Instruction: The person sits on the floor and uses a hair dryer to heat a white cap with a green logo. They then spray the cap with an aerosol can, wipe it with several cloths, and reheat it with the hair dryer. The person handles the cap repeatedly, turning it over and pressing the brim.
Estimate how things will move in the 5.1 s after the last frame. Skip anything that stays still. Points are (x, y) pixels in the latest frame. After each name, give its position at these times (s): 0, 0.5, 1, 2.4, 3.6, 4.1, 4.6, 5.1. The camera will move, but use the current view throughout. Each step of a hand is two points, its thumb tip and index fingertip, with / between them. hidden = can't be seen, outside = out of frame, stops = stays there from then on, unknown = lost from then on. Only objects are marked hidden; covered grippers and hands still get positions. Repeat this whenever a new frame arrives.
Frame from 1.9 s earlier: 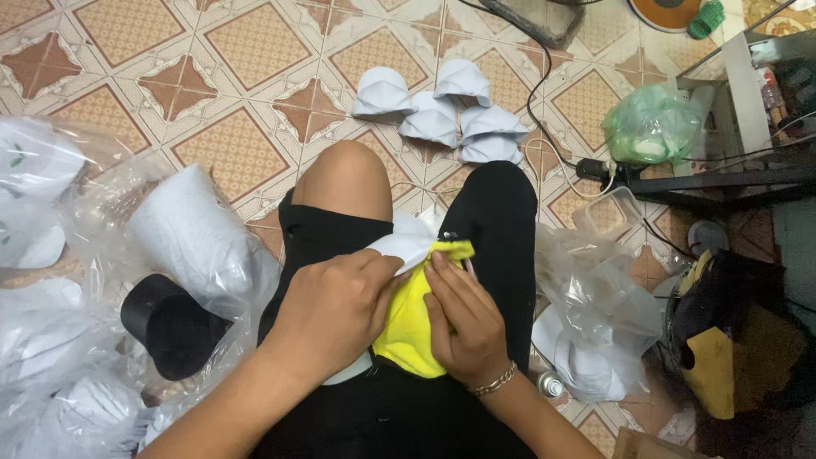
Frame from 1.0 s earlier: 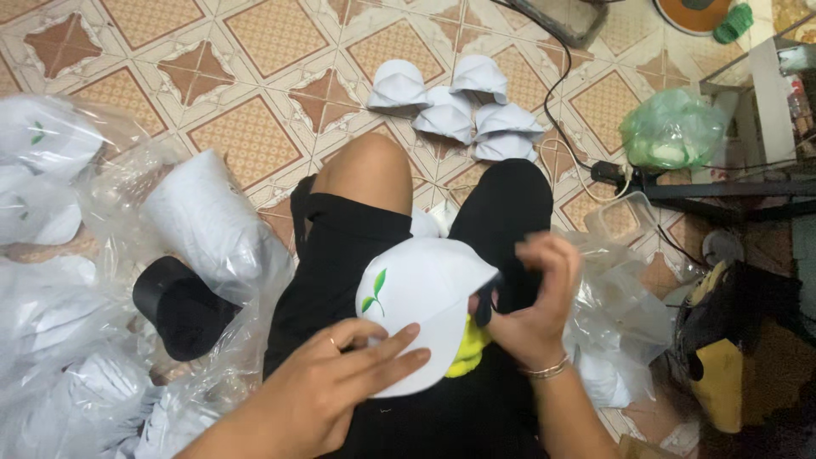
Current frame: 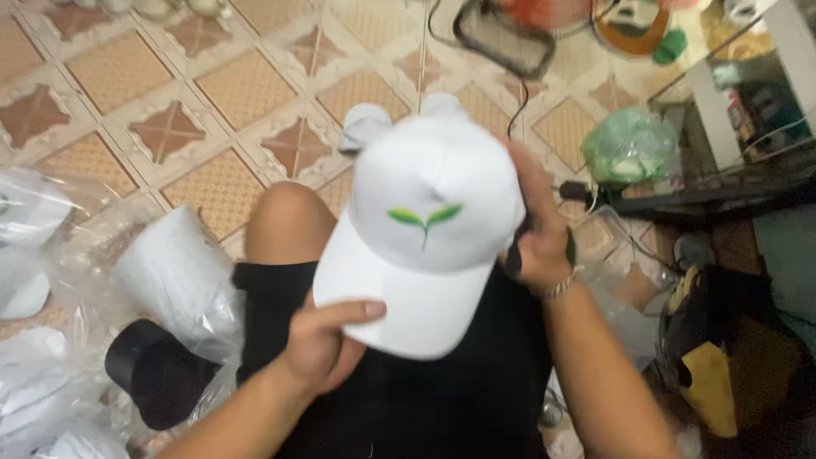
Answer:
white cap with green leaf logo: (421, 236) (340, 95) (311, 95) (369, 68) (380, 98) (372, 99) (371, 90) (369, 91)
white handheld hair dryer: hidden hidden (422, 256) (508, 90) (480, 113) (461, 128) (481, 107) (457, 128)
left hand: (366, 303)/(388, 246) (319, 131)/(330, 111) (294, 128)/(299, 102) (347, 105)/(356, 78) (369, 142)/(379, 132) (364, 144)/(373, 128) (353, 140)/(367, 120) (350, 137)/(363, 120)
right hand: (482, 245)/(508, 145) (417, 235)/(422, 226) (433, 262)/(437, 264) (493, 124)/(489, 136) (444, 148)/(453, 157) (442, 154)/(452, 160) (444, 146)/(453, 155) (439, 155)/(448, 165)

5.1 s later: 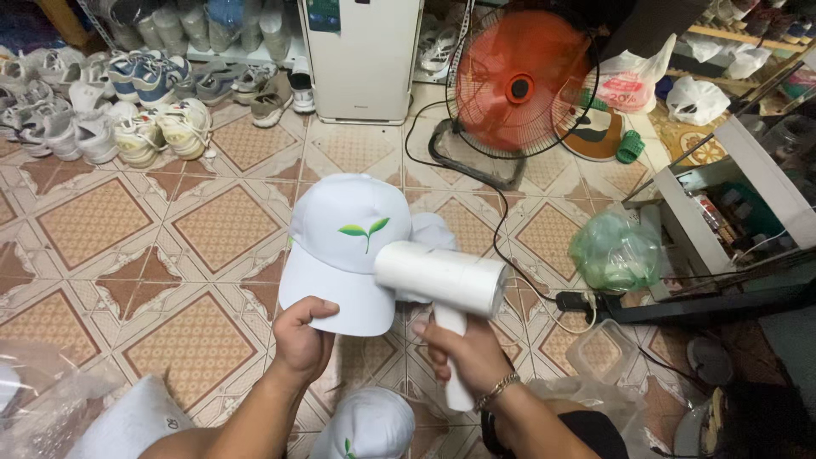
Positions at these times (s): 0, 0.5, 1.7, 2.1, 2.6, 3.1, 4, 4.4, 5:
white cap with green leaf logo: (344, 252) (345, 255) (365, 264) (345, 257) (344, 247) (345, 247) (349, 254) (359, 261) (363, 256)
white handheld hair dryer: (441, 283) (452, 268) (492, 252) (460, 277) (452, 276) (461, 265) (446, 279) (445, 285) (451, 269)
green patterned cloth: hidden hidden hidden hidden hidden hidden (295, 241) (317, 235) (319, 229)
left hand: (326, 306)/(340, 282) (334, 310)/(346, 285) (330, 314)/(351, 282) (319, 312)/(335, 269) (318, 312)/(336, 278) (321, 310)/(337, 280) (349, 309)/(357, 303) (352, 305)/(352, 274) (357, 318)/(358, 266)
right hand: (424, 316)/(436, 323) (424, 314)/(435, 318) (459, 303)/(476, 299) (437, 314)/(451, 319) (428, 314)/(438, 321) (427, 311)/(435, 316) (426, 319)/(441, 318) (435, 325)/(440, 294) (426, 317)/(439, 289)

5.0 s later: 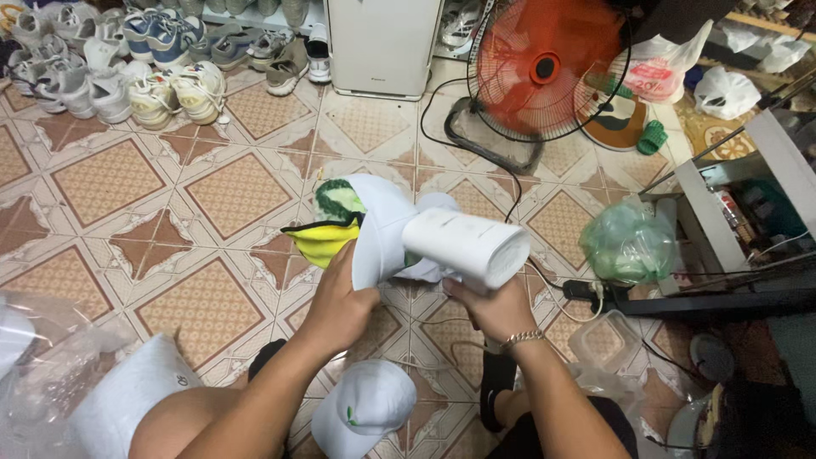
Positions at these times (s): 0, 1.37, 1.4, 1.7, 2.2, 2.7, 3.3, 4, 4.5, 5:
white cap with green leaf logo: (380, 229) (385, 235) (384, 235) (383, 240) (382, 241) (378, 245) (383, 242) (375, 250) (374, 249) (368, 243)
white handheld hair dryer: (467, 250) (459, 254) (457, 258) (460, 253) (435, 294) (460, 257) (471, 251) (476, 249) (486, 244) (474, 261)
green patterned cloth: (338, 199) (347, 204) (346, 204) (345, 212) (346, 217) (341, 214) (346, 207) (345, 205) (342, 206) (336, 199)
left hand: (370, 291)/(374, 240) (371, 290)/(377, 241) (371, 290)/(377, 241) (374, 289)/(376, 242) (371, 288)/(380, 255) (368, 290)/(374, 253) (370, 293)/(378, 241) (350, 299)/(367, 270) (347, 302)/(361, 273) (345, 300)/(354, 285)
right hand: (438, 296)/(452, 270) (449, 306)/(451, 272) (449, 306)/(451, 271) (449, 302)/(451, 271) (448, 318)/(450, 284) (449, 295)/(462, 284) (457, 289)/(467, 287) (473, 295)/(483, 287) (479, 303)/(491, 297) (477, 307)/(486, 295)

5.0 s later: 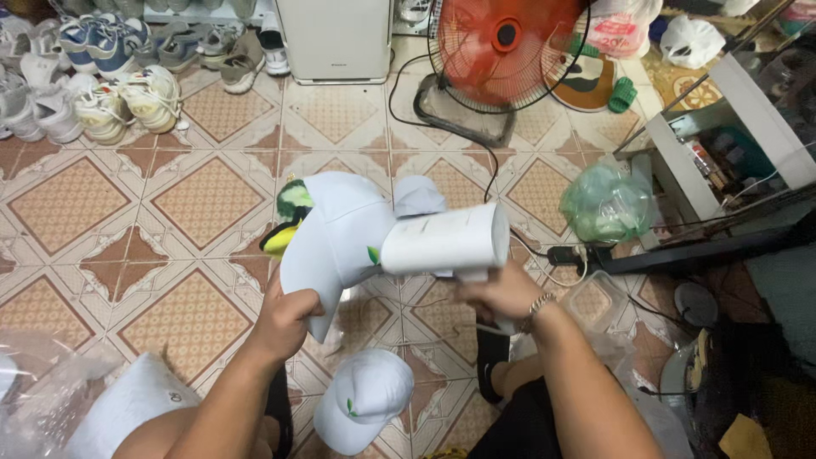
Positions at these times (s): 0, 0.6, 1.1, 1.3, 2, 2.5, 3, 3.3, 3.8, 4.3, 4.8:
white cap with green leaf logo: (334, 240) (335, 239) (337, 248) (331, 246) (330, 247) (338, 244) (329, 244) (330, 242) (326, 232) (321, 218) (318, 217)
white handheld hair dryer: (447, 242) (452, 225) (475, 219) (454, 231) (452, 235) (470, 215) (451, 241) (450, 229) (428, 253) (436, 233) (424, 245)
left hand: (318, 302)/(325, 286) (314, 300)/(322, 279) (295, 285)/(314, 248) (296, 286)/(318, 249) (302, 294)/(316, 253) (296, 291)/(320, 247) (300, 291)/(318, 248) (302, 289)/(320, 245) (295, 292)/(310, 242) (306, 292)/(318, 248) (304, 289)/(317, 247)
right hand: (455, 289)/(463, 275) (448, 286)/(452, 262) (461, 268)/(476, 260) (451, 281)/(464, 272) (444, 276)/(455, 270) (451, 269)/(461, 264) (437, 287)/(448, 273) (431, 286)/(441, 272) (415, 295)/(428, 289) (405, 288)/(418, 283) (404, 290)/(416, 285)

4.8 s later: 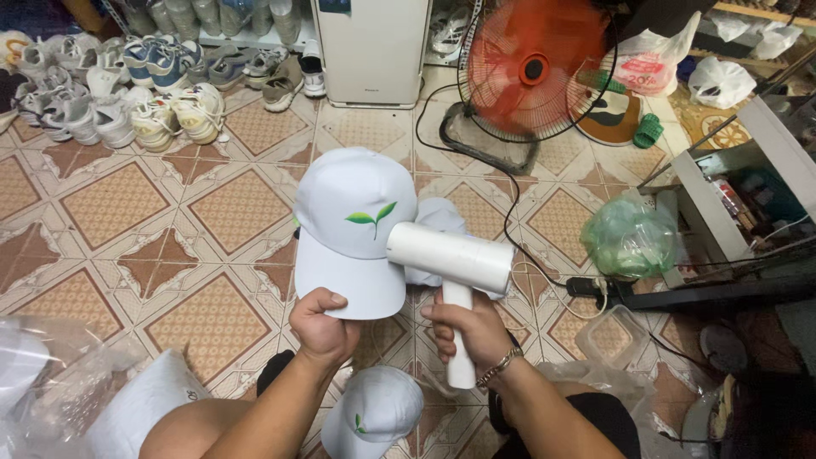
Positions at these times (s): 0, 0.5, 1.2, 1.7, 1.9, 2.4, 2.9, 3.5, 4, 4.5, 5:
white cap with green leaf logo: (353, 229) (356, 230) (406, 270) (413, 251) (413, 251) (407, 252) (390, 232) (415, 235) (407, 228) (382, 249) (409, 237)
white handheld hair dryer: (451, 263) (466, 251) (558, 232) (542, 238) (537, 234) (522, 232) (522, 247) (535, 247) (546, 256) (502, 257) (537, 253)
yellow cloth with black trim: hidden hidden (432, 334) (428, 312) (431, 315) (430, 319) (414, 293) (400, 296) (416, 295) (393, 317) (365, 263)
left hand: (335, 296)/(349, 258) (332, 295)/(348, 258) (314, 260)/(368, 252) (369, 264)/(381, 247) (372, 268)/(392, 253) (378, 274)/(411, 259) (346, 254)/(378, 236) (396, 286)/(397, 262) (400, 285)/(398, 259) (370, 265)/(378, 262) (404, 291)/(406, 272)
right hand: (430, 305)/(441, 301) (435, 298)/(446, 298) (499, 251)/(508, 253) (478, 257)/(495, 227) (479, 253)/(490, 242) (482, 256)/(489, 260) (479, 271)/(490, 260) (470, 273)/(491, 272) (467, 279)/(490, 264) (440, 281)/(453, 264) (465, 280)/(487, 275)

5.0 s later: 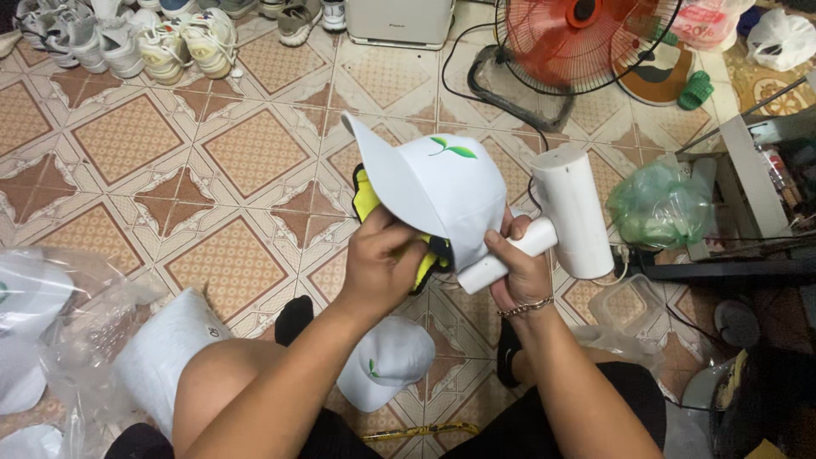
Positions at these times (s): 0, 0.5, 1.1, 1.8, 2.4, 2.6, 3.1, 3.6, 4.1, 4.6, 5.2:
white cap with green leaf logo: (431, 189) (417, 178) (391, 190) (376, 164) (373, 173) (373, 176) (375, 173) (378, 173) (374, 171) (380, 174) (369, 170)
white handheld hair dryer: (569, 214) (557, 231) (517, 219) (462, 230) (476, 222) (491, 207) (482, 215) (478, 224) (489, 202) (473, 227) (471, 235)
yellow cloth with black trim: (383, 214) (406, 253) (394, 262) (326, 188) (320, 197) (321, 201) (322, 202) (322, 196) (321, 201) (325, 197) (314, 206)
left hand: (422, 246)/(426, 227) (407, 239)/(396, 220) (384, 215)/(390, 203) (385, 206)/(384, 232) (389, 215)/(389, 231) (391, 216)/(391, 237) (394, 222)/(397, 231) (395, 220)/(397, 226) (396, 224)/(399, 228) (397, 226)/(400, 230) (386, 218)/(385, 240)
right hand: (487, 239)/(511, 235) (472, 242)/(496, 227) (446, 237)/(459, 227) (453, 257)/(455, 225) (464, 251)/(474, 229) (464, 251)/(475, 231) (465, 249)/(475, 236) (462, 251)/(476, 226) (460, 250)/(472, 252) (461, 251)/(475, 234) (461, 249)/(476, 227)

